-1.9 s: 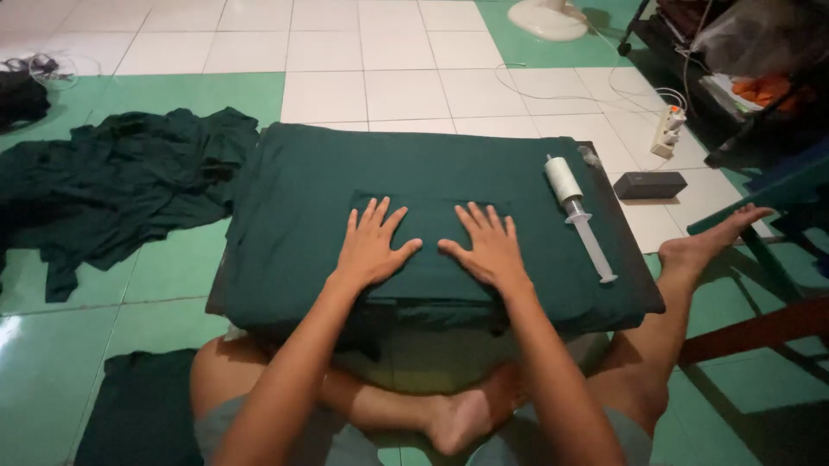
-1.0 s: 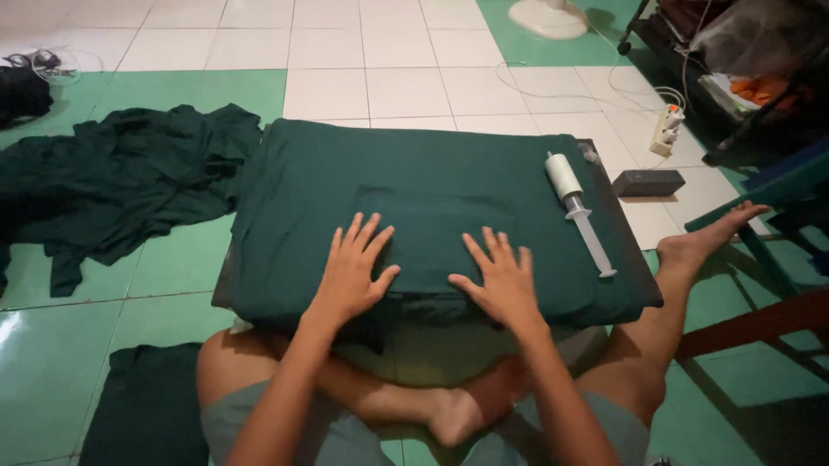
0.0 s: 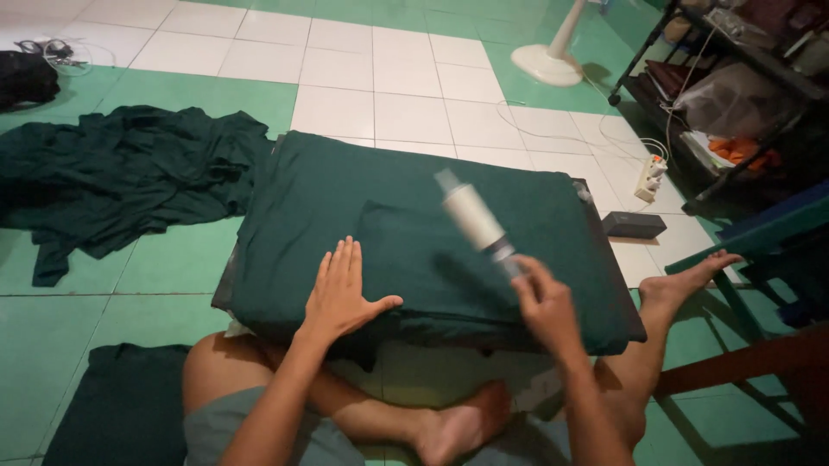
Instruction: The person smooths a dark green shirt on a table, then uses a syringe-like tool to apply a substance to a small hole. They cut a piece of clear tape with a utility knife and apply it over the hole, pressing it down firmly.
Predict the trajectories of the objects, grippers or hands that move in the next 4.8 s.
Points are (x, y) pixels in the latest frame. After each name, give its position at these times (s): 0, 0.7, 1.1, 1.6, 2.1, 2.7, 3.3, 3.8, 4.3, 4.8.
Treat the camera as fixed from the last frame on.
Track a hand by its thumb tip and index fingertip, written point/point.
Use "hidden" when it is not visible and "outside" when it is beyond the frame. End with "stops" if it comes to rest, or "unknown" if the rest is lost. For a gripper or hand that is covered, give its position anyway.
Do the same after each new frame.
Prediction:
folded dark green shirt: (438, 263) (438, 263) (438, 263) (438, 263) (438, 263) (438, 263) (443, 257) (476, 177) (436, 270) (432, 270)
large syringe with white roller: (503, 254) (477, 258) (529, 246) (540, 273) (520, 289) (566, 260) (561, 254) stops
left hand: (403, 301)/(358, 247) (403, 303)/(359, 248) (401, 303)/(361, 243) (463, 362)/(485, 304) (458, 366)/(483, 306) (380, 213)/(385, 201) (385, 206)/(388, 195) (377, 168)/(384, 150) (353, 316)/(351, 305) (350, 294)/(337, 304)
right hand: (515, 282)/(515, 257) (481, 274)/(482, 256) (533, 265)/(535, 249) (542, 283)/(542, 269) (520, 297)/(519, 284) (563, 258)/(578, 243) (511, 230)/(517, 228) (564, 194)/(561, 181) (520, 315)/(506, 308) (506, 317)/(506, 310)

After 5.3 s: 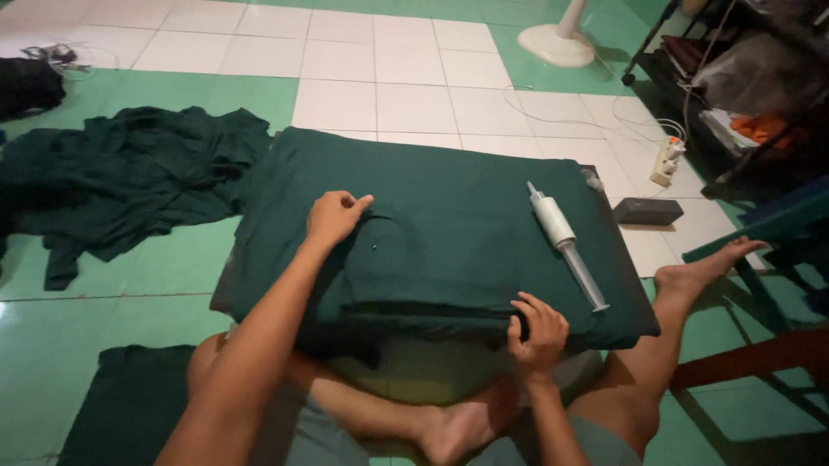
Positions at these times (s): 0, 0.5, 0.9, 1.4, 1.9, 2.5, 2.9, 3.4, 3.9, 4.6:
left hand: (369, 198)/(358, 210) (384, 200)/(369, 209) (388, 204)/(372, 199) (372, 201)/(363, 198) (369, 238)/(340, 222) (351, 292)/(345, 260) (423, 261)/(418, 241) (433, 297)/(418, 239) (431, 310)/(419, 240) (431, 283)/(414, 239)
right hand: (512, 317)/(513, 303) (509, 317)/(511, 304) (509, 317)/(511, 303) (486, 316)/(496, 287) (455, 319)/(457, 297) (461, 319)/(460, 298) (466, 268)/(465, 253) (435, 297)/(458, 244) (429, 247)/(439, 220) (557, 263)/(575, 236)

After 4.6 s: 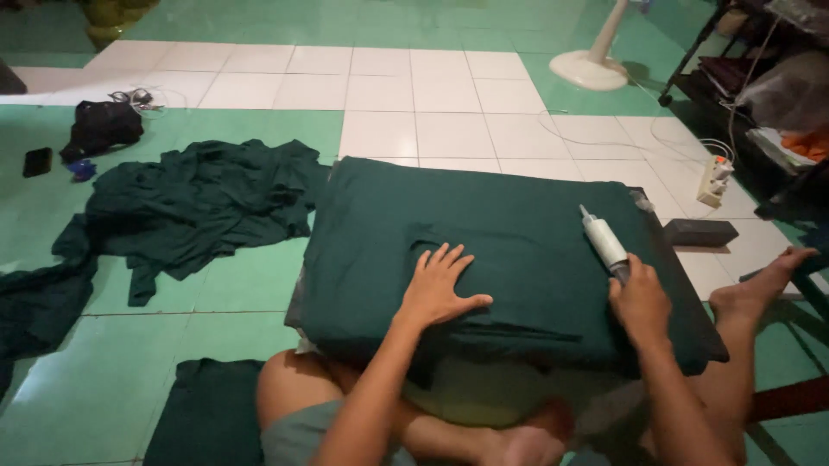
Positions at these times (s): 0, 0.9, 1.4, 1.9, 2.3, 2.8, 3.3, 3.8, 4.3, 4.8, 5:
large syringe with white roller: (622, 271) (609, 267) (574, 262) (591, 242) (586, 296) (586, 296) (586, 280) (568, 285) (608, 284) (602, 269) (620, 269)
left hand: (491, 302)/(470, 260) (472, 310)/(458, 273) (470, 339)/(458, 252) (463, 338)/(454, 245) (462, 334)/(452, 245) (459, 337)/(451, 247) (472, 306)/(468, 247) (501, 307)/(492, 261) (536, 370)/(552, 324) (535, 352)/(557, 335) (536, 351)/(561, 334)
right hand: (611, 284)/(628, 256) (622, 295)/(607, 269) (590, 286)/(580, 270) (605, 261)/(594, 247) (606, 305)/(585, 302) (603, 304)/(585, 303) (603, 289)/(583, 285) (573, 301)/(557, 290) (616, 295)/(603, 289) (609, 278)/(599, 266) (626, 277)/(610, 266)

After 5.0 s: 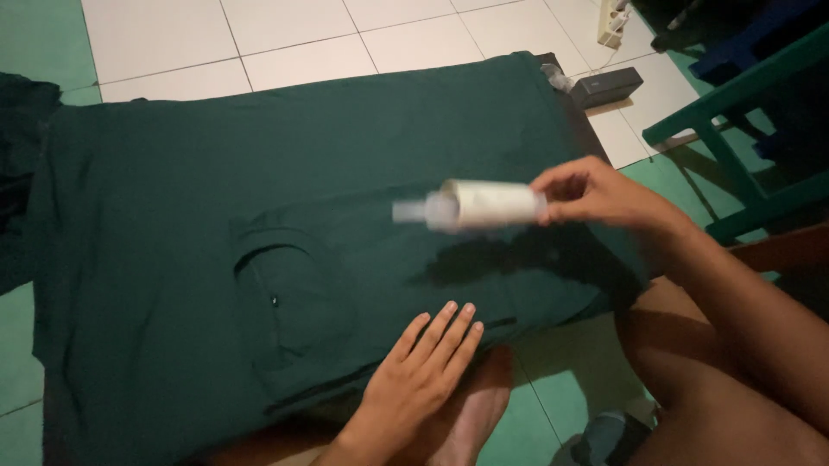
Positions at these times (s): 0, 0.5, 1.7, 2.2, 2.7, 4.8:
large syringe with white roller: (539, 206) (502, 201) (502, 165) (475, 194) (466, 188) (466, 188)
left hand: (454, 358)/(480, 326) (455, 358)/(479, 326) (455, 362)/(480, 327) (459, 359)/(480, 327) (467, 367)/(478, 316) (458, 392)/(471, 319)
right hand: (548, 219)/(525, 201) (503, 218)/(494, 197) (511, 182)/(499, 168) (493, 215)/(486, 193) (511, 174)/(502, 142) (757, 394)/outside

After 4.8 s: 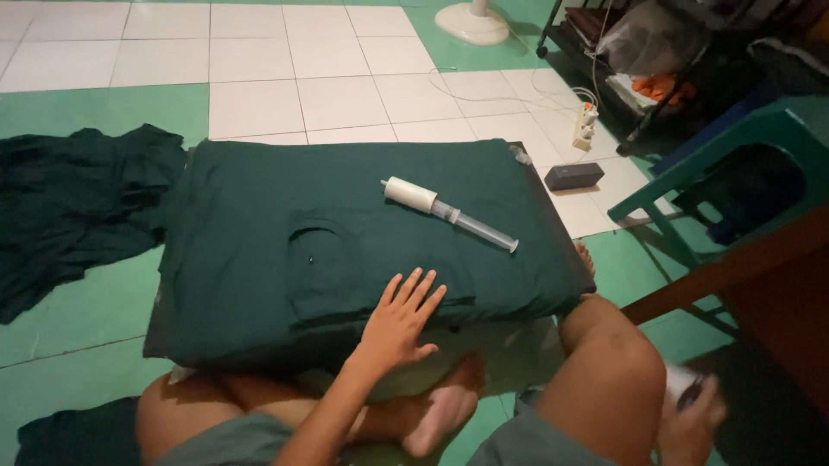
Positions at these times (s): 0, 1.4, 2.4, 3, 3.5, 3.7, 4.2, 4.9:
roll of clear tape: (681, 388) (385, 156) (385, 158) (383, 159) (386, 159) (382, 157) (403, 183) (422, 199)
small blue cutter: hidden (467, 164) (457, 185) stops
left hand: (433, 352)/(445, 290) (362, 153)/(405, 166) (370, 163)/(397, 156) (365, 162)/(395, 156) (366, 158)/(395, 154) (356, 159)/(399, 155) (370, 183)/(414, 172) (388, 181)/(425, 199)
right hand: (663, 372)/(725, 362) (471, 173)/(465, 161) (523, 134)/(523, 123) (530, 172)/(533, 165) (532, 173)/(532, 165) (529, 164)/(526, 155) (420, 215)/(423, 191) (452, 207)/(442, 191)

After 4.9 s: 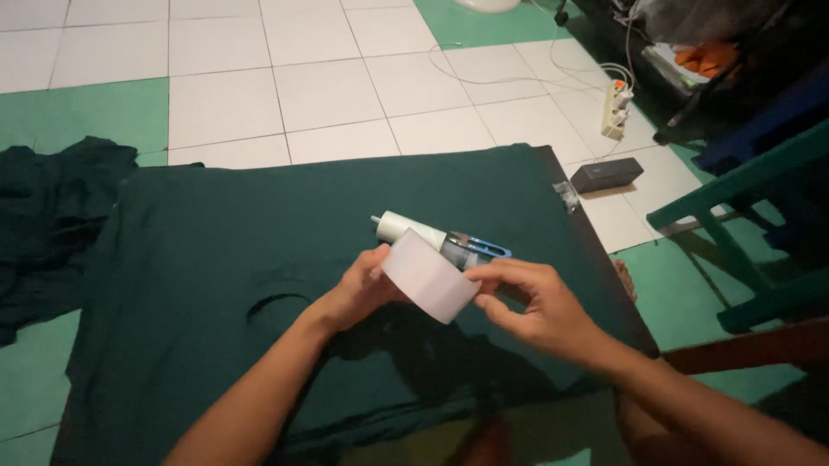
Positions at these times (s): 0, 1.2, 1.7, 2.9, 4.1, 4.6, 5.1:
roll of clear tape: (431, 276) (447, 276) (453, 274) (430, 284) (441, 281) (445, 296) (440, 294)
left hand: (382, 243)/(434, 260) (396, 255)/(438, 250) (411, 246)/(428, 226) (403, 238)/(406, 242) (404, 251)/(411, 229) (414, 266)/(422, 253) (409, 267)/(415, 256)
right hand: (476, 302)/(460, 276) (490, 280)/(473, 269) (485, 294)/(481, 269) (454, 329)/(457, 287) (465, 325)/(471, 295) (475, 337)/(478, 309) (470, 336)/(473, 307)

